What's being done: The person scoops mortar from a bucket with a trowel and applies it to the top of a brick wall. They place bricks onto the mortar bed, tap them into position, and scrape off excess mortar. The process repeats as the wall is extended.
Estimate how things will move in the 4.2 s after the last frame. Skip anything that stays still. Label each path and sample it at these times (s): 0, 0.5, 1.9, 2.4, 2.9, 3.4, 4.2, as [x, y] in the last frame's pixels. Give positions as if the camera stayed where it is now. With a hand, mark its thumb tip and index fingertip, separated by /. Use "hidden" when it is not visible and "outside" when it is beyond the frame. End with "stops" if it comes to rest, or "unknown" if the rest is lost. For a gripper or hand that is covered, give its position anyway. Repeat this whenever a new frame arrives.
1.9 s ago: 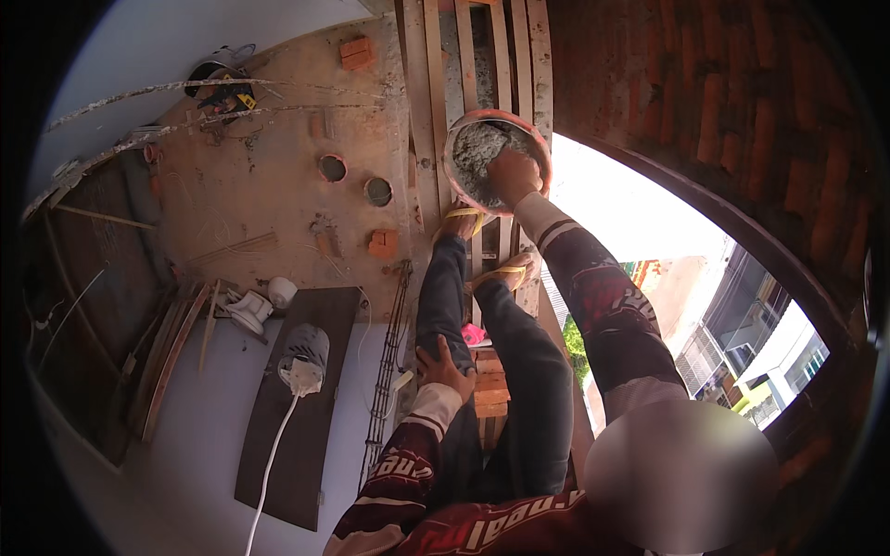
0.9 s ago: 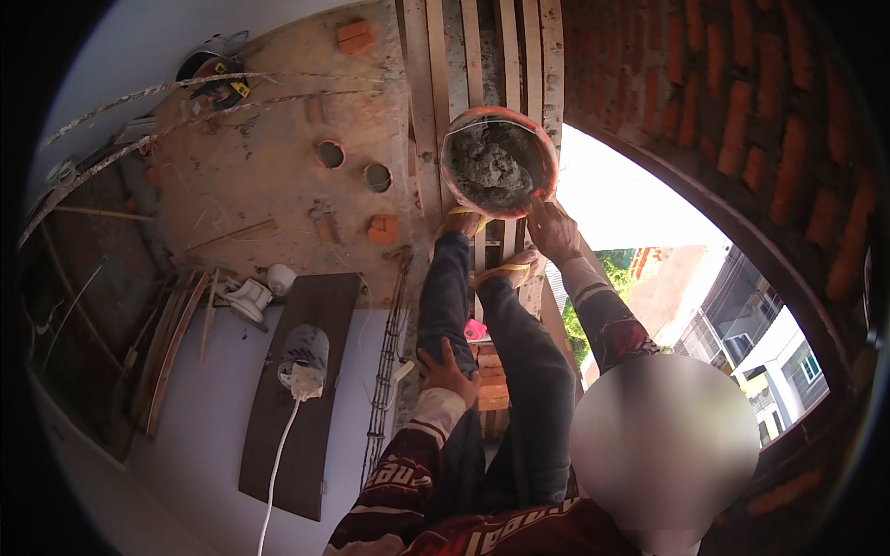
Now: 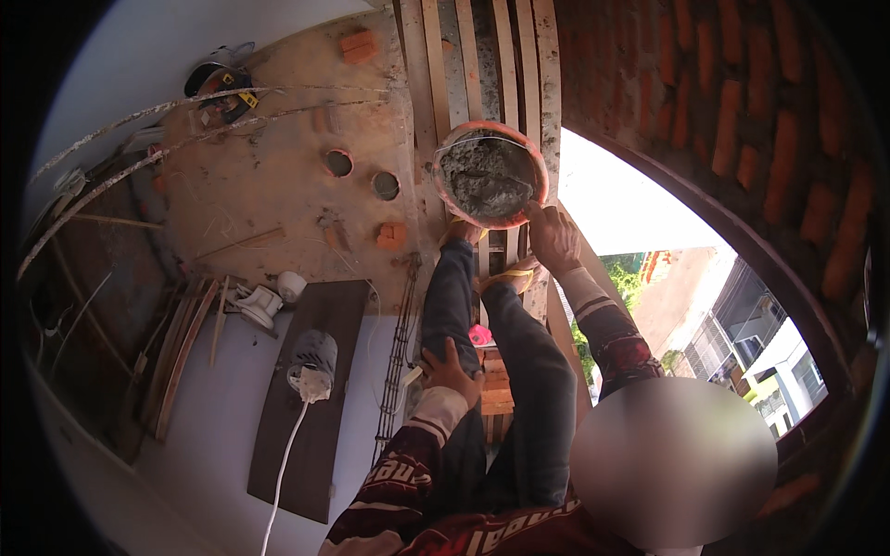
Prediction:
wooden-handled steel trowel: [512, 195] [480, 196] hidden hidden hidden [553, 250] [488, 168]
left hand: [479, 374]/[445, 337] [480, 376]/[447, 339] [383, 289]/[360, 264] [387, 280]/[359, 257] [400, 284]/[380, 259] [462, 286]/[440, 271] [461, 176]/[456, 193]
right hand: [534, 219]/[534, 203] [495, 219]/[497, 220] unknown

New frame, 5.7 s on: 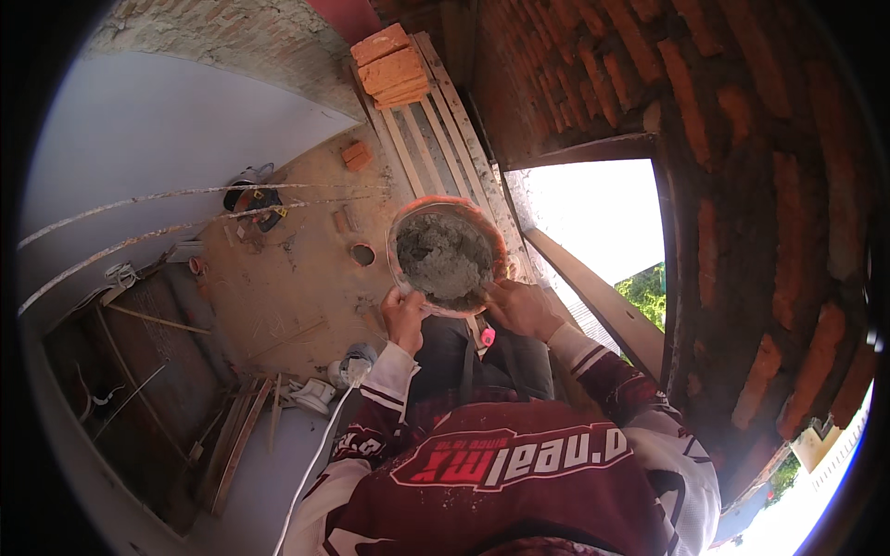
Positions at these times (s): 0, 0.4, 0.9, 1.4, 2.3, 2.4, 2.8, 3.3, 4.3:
orange mortar bucket: [446, 254] [470, 288] [492, 286] [494, 258] [490, 216] [491, 220] [507, 253] [516, 276] [519, 273]
wooden-handled steel trowel: [470, 282] [493, 295] [498, 322] [548, 305] hidden hidden [565, 236] [537, 280] [515, 311]
left hand: [417, 292]/[415, 293] [434, 317]/[432, 319] [449, 313]/[447, 313] [452, 275]/[448, 272] [460, 243]/[450, 231] [458, 242]/[452, 236] [469, 275]/[456, 283] [473, 299]/[457, 307] [470, 291]/[460, 296]
right hand: [491, 305]/[488, 293] [524, 309]/[530, 305] [527, 339]/[529, 346] [586, 331]/[574, 325] unknown

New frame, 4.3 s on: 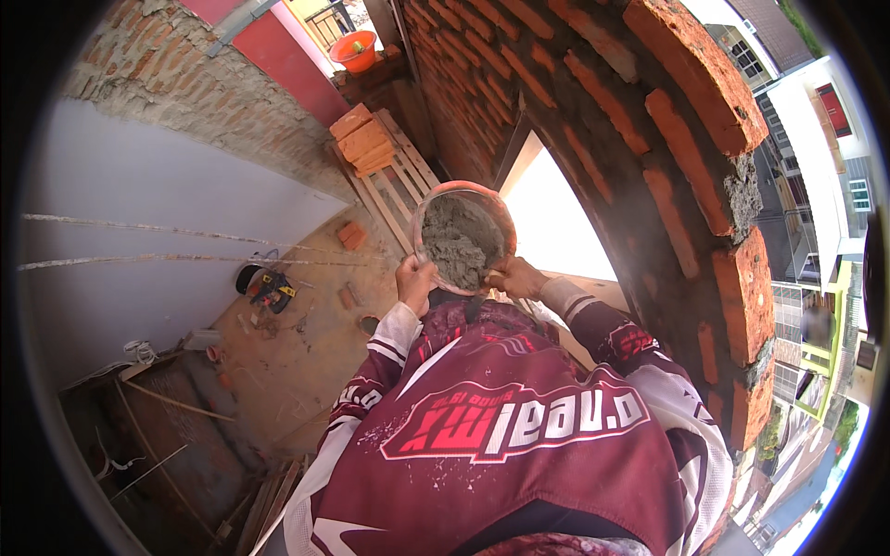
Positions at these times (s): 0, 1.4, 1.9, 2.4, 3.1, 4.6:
wooden-handled steel trowel: [470, 271] [494, 201] hidden [595, 110] [493, 240] [479, 267]
left hand: [433, 265]/[425, 269] [436, 256]/[430, 255] [441, 250]/[436, 249] [436, 249]/[428, 254] [433, 268]/[429, 270] [438, 272]/[435, 272]
right hand: [488, 279]/[491, 284] [536, 230]/[541, 246] outside/[744, 14] [645, 185]/[657, 184] [513, 259]/[516, 253] [506, 276]/[498, 266]

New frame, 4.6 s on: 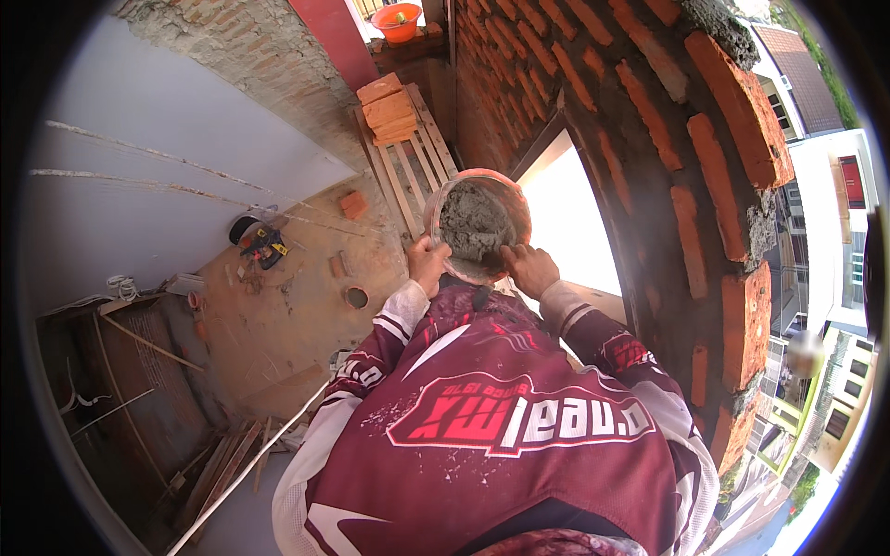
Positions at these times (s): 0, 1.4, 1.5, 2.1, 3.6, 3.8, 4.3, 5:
orange mortar bucket: [478, 225] [475, 232] [476, 231] [477, 225] [471, 211] [464, 207] [464, 152] [479, 153]
wooden-handled steel trowel: [488, 252] [479, 268] [479, 266] [482, 260] hidden [807, 117] [468, 187] [490, 181]
left hand: [446, 249]/[443, 249] [446, 256]/[444, 256] [445, 256]/[444, 255] [445, 248]/[443, 247] [440, 220]/[441, 217] [435, 196]/[437, 186] [433, 145]/[441, 120] [442, 136]/[451, 126]
right hand: [513, 266]/[507, 254] [497, 276]/[499, 274] [497, 274]/[499, 271] [497, 270]/[500, 269] [847, 203]/[851, 194] [800, 234]/[812, 210] [487, 197]/[492, 197] [497, 208]/[495, 197]

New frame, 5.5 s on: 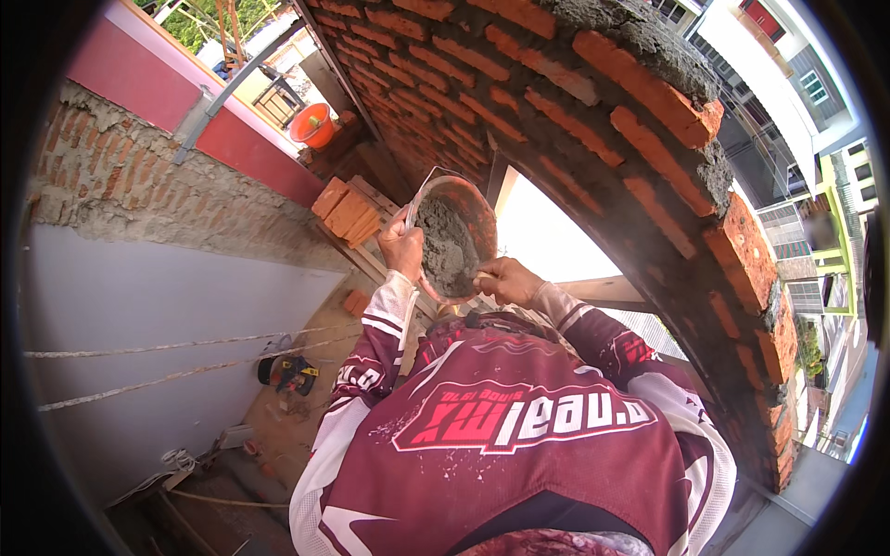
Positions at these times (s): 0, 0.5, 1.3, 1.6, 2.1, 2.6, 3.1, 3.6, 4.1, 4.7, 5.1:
orange mortar bucket: [451, 238] [455, 231] [439, 250] [412, 256] [378, 277] [384, 275] [398, 251] [406, 257] [438, 227] stops
wooden-handled steel trowel: [460, 272] [475, 270] outside outside outside outside [503, 9] [634, 114] [449, 265] [449, 206] [464, 218]
left hand: [416, 231]/[419, 233] [421, 228]/[423, 209] [403, 258]/[402, 241] [379, 271]/[375, 259] [351, 293]/[349, 290] [355, 287]/[354, 287] [363, 264]/[359, 254] [374, 263]/[370, 250] [405, 225]/[404, 206] [399, 230]/[397, 205] [400, 223]/[398, 199]
right hand: [479, 282]/[480, 286] [490, 274]/[494, 272] outside/[603, 20] outside outside [684, 63]/[687, 36] [476, 65]/[499, 57] [578, 172]/[591, 157] [466, 274]/[474, 272] [479, 237]/[482, 228] [481, 245]/[491, 244]

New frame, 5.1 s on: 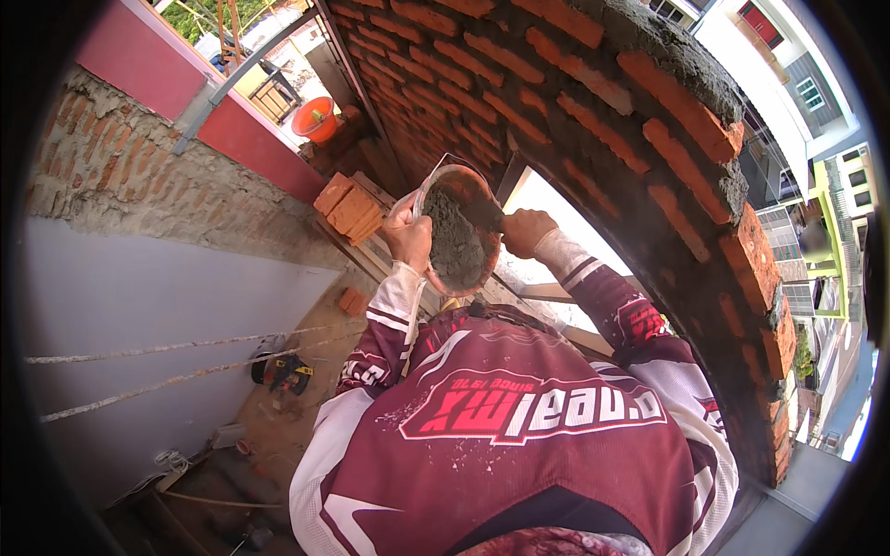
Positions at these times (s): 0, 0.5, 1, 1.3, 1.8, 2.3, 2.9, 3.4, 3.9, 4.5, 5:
orange mortar bucket: [456, 229] [458, 237] [462, 238] [468, 239] [455, 241] [400, 262] [368, 314] [372, 325] [364, 322] [367, 336] [367, 328]
wooden-handled steel trowel: [485, 217] [471, 252] [467, 273] [492, 233] [471, 263] outside outside outside outside outside [528, 11]
left hand: [422, 220]/[420, 196] [420, 228]/[423, 204] [425, 226]/[430, 206] [430, 228]/[433, 206] [416, 238]/[416, 219] [371, 275]/[361, 266] [347, 332]/[340, 329] [353, 344]/[346, 347] [347, 342]/[350, 351] [351, 348]/[353, 358] [354, 339]/[354, 351]
right hand: [502, 244]/[511, 244] [512, 261]/[512, 250] [498, 287]/[497, 285] [530, 253]/[532, 251] [508, 274]/[510, 273] outside outside outside [418, 7]/outside [415, 20]/[432, 12] [489, 65]/[507, 53]

